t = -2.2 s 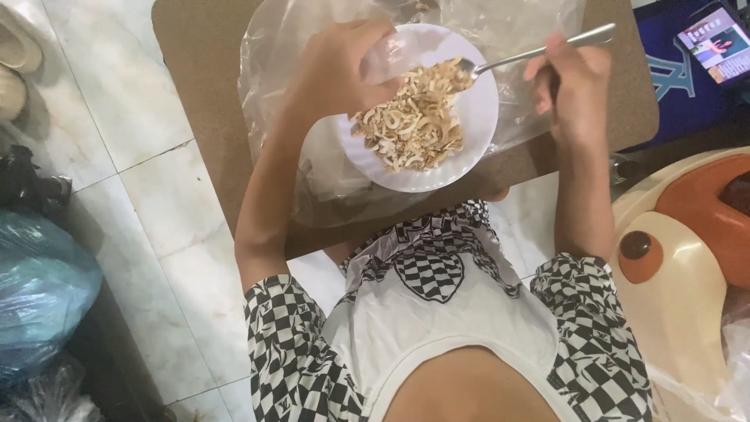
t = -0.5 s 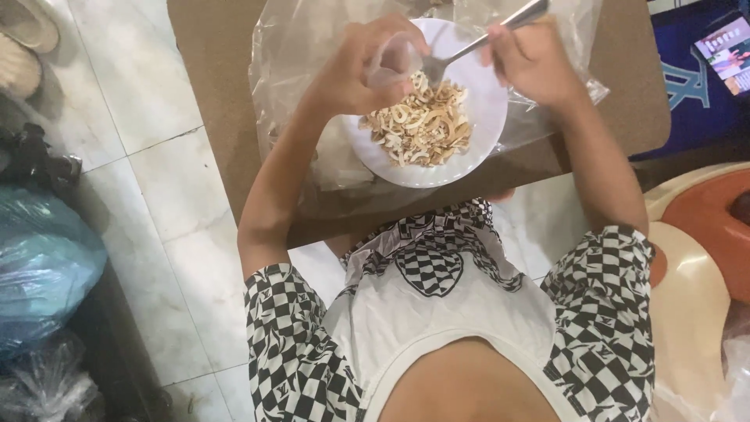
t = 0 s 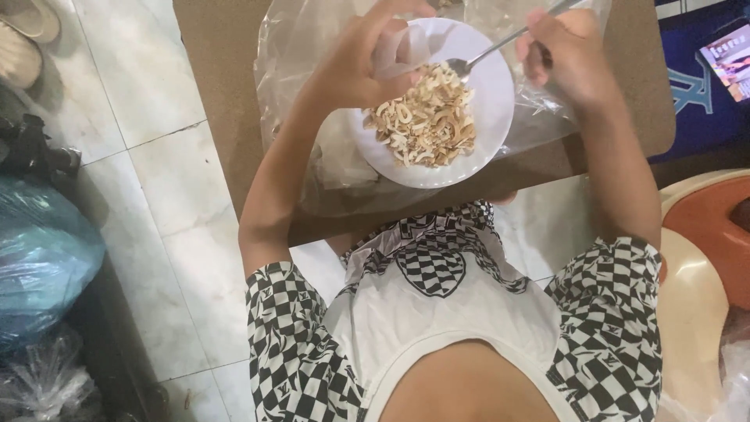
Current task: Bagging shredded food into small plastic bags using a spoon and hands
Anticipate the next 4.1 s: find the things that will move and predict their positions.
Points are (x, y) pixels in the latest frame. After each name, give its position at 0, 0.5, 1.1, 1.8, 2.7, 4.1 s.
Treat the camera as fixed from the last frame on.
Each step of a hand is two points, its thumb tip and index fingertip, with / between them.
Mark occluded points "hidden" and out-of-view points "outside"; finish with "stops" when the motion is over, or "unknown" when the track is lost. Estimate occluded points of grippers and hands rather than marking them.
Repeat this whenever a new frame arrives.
metal spoon: (506, 41) (517, 12) (455, 12) (486, 27) (574, 51) (551, 31)
left hand: (416, 72)/(430, 19) (426, 68)/(432, 13) (433, 68)/(429, 18) (434, 69)/(437, 8) (406, 63)/(414, 53) (440, 95)/(418, 36)
right hand: (530, 8)/(519, 58) outside/(583, 17) outside/(485, 39) (512, 6)/(499, 69) (589, 62)/(595, 75) outside/(573, 47)

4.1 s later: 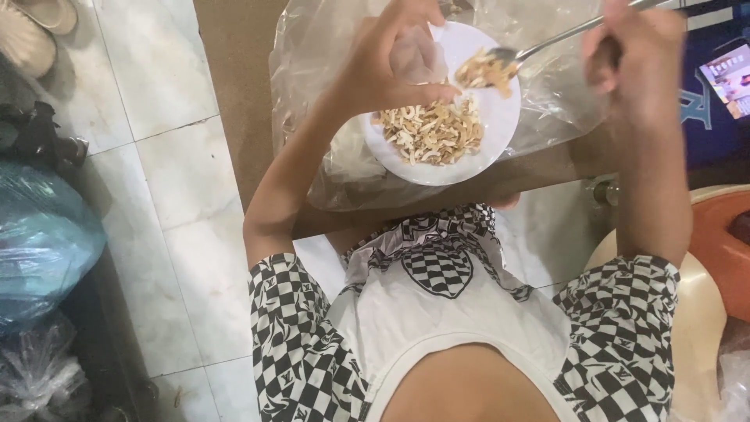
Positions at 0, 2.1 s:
metal spoon: (562, 36) (624, 35)
small clear plastic bag: (416, 56) (434, 70)
left hand: (454, 93)/(436, 32) (447, 94)/(467, 43)
right hand: outside/(584, 53) (698, 27)/(614, 116)

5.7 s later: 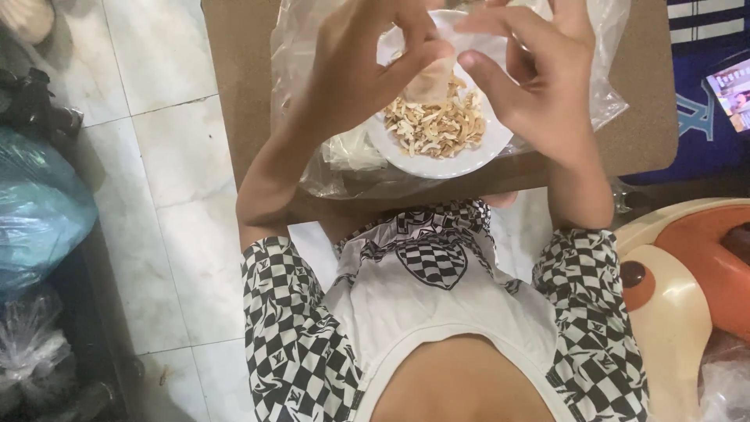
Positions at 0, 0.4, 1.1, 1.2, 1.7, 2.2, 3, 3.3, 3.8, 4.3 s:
metal spoon: (497, 77) (511, 92) (545, 126) (551, 140) (624, 71) (613, 87) (628, 67) (621, 78) (575, 93) (607, 120)
small clear plastic bag: (429, 70) (457, 45) (452, 86) (456, 90) (480, 95) (481, 85) (472, 74) (469, 58) (475, 74) (443, 31)
left hand: (448, 41)/(423, 24) (449, 82)/(479, 11) (470, 123)/(459, 93) (471, 125)/(453, 96) (443, 73)/(461, 70) (442, 68)/(466, 58) (436, 59)/(460, 51) (397, 46)/(444, 37) (456, 84)/(461, 61) (417, 39)/(425, 23)
right hand: (462, 48)/(465, 26) (489, 3)/(524, 50) (481, 99)/(492, 86) (491, 94)/(498, 96) (712, 73)/(662, 105) outside/(697, 131) (675, 48)/(623, 42) (678, 58)/(602, 88) (626, 87)/(574, 104) (642, 133)/(607, 125)

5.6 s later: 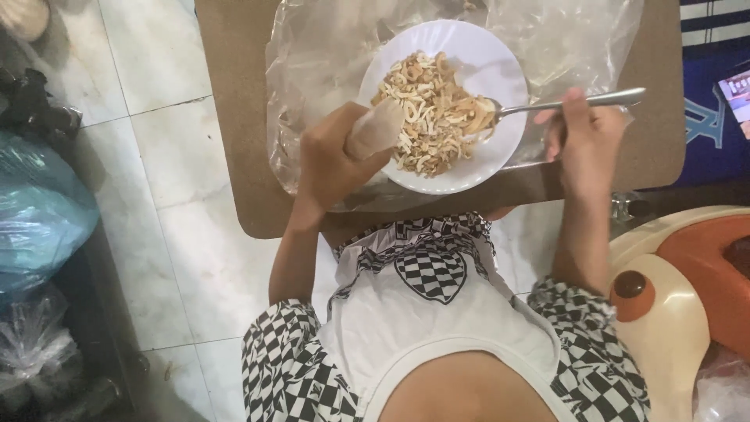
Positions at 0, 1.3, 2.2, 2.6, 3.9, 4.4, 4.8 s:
metal spoon: (551, 107) (515, 67) (618, 121) (523, 92) (589, 51) (569, 62) (578, 127)
small clear plastic bag: (375, 129) (425, 116) (367, 139) (353, 167) (407, 122) (425, 126) (423, 131)
left hand: (396, 144)/(375, 120) (430, 120)/(413, 103) (413, 163)/(400, 143) (391, 161)/(365, 147) (411, 132)/(398, 118) (425, 125)/(409, 121) (429, 126)/(408, 119)
right hand: (576, 85)/(540, 119) (518, 46)/(516, 119) (678, 122)/(612, 129) (537, 96)/(538, 115) (615, 18)/(575, 65) (577, 29)/(553, 103) (591, 111)/(567, 158)

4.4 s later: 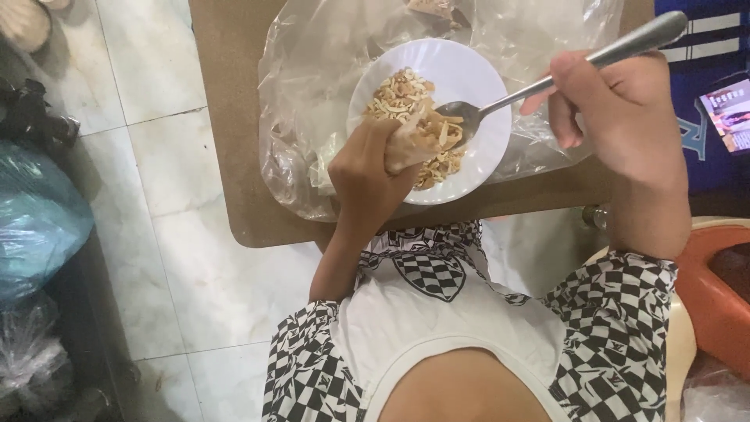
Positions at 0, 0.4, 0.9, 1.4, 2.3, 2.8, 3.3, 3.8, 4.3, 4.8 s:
metal spoon: (551, 82) (557, 145) (588, 181) (618, 151) (629, 144) (642, 145) (628, 144) (553, 159) (534, 154) (517, 154)
small clear plastic bag: (416, 141) (413, 145) (417, 159) (409, 137) (396, 115) (324, 83) (379, 50) (420, 9) (385, 30) hidden
left hand: (415, 139)/(400, 135) (420, 141)/(399, 134) (430, 150)/(406, 143) (378, 119)/(386, 130) (378, 109)/(386, 112) (363, 86)/(356, 83) (401, 18)/(401, 0) outside (355, 101)/(318, 108) (369, 147)/(334, 163)
right hand: (557, 52)/(537, 120) (566, 132)/(548, 175) (628, 204)/(588, 183) (704, 159)/(627, 163) (703, 151)/(639, 155) (714, 149)/(667, 159) (675, 143)/(632, 164) (583, 153)/(554, 166) (567, 144)/(541, 167) (544, 143)/(516, 170)

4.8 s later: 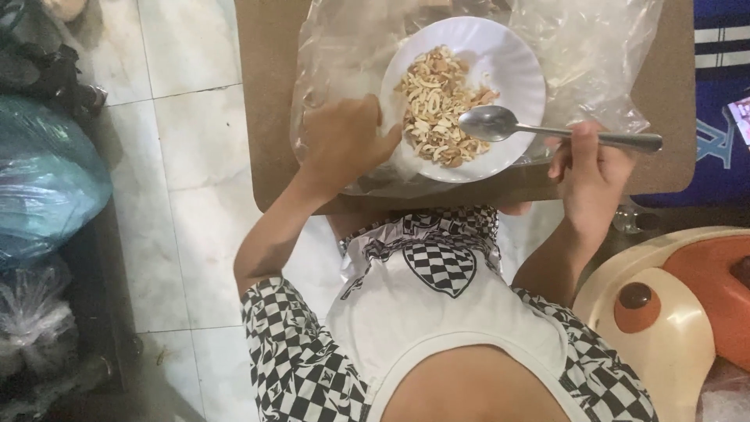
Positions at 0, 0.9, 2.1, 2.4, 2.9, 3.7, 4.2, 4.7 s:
metal spoon: (557, 132) (618, 126) (560, 111) (536, 124) (522, 141) (507, 152) (519, 148) (490, 141)
small clear plastic bag: hidden (462, 116) (458, 123) (461, 133) (472, 152) (468, 152) (443, 143) (440, 139)
left hand: (404, 119)/(367, 134) (430, 107)/(432, 121) (444, 134)/(453, 118) (457, 132)/(458, 120) (482, 146)/(459, 143) (460, 165)/(451, 131) (447, 156)/(427, 136) (457, 145)/(427, 128)
right hand: (587, 121)/(553, 150) (668, 105)/(598, 143) (592, 92)/(547, 123) (566, 106)/(523, 148) (546, 127)/(507, 154) (530, 141)/(501, 180) (546, 138)/(517, 175) (511, 133)/(485, 163)

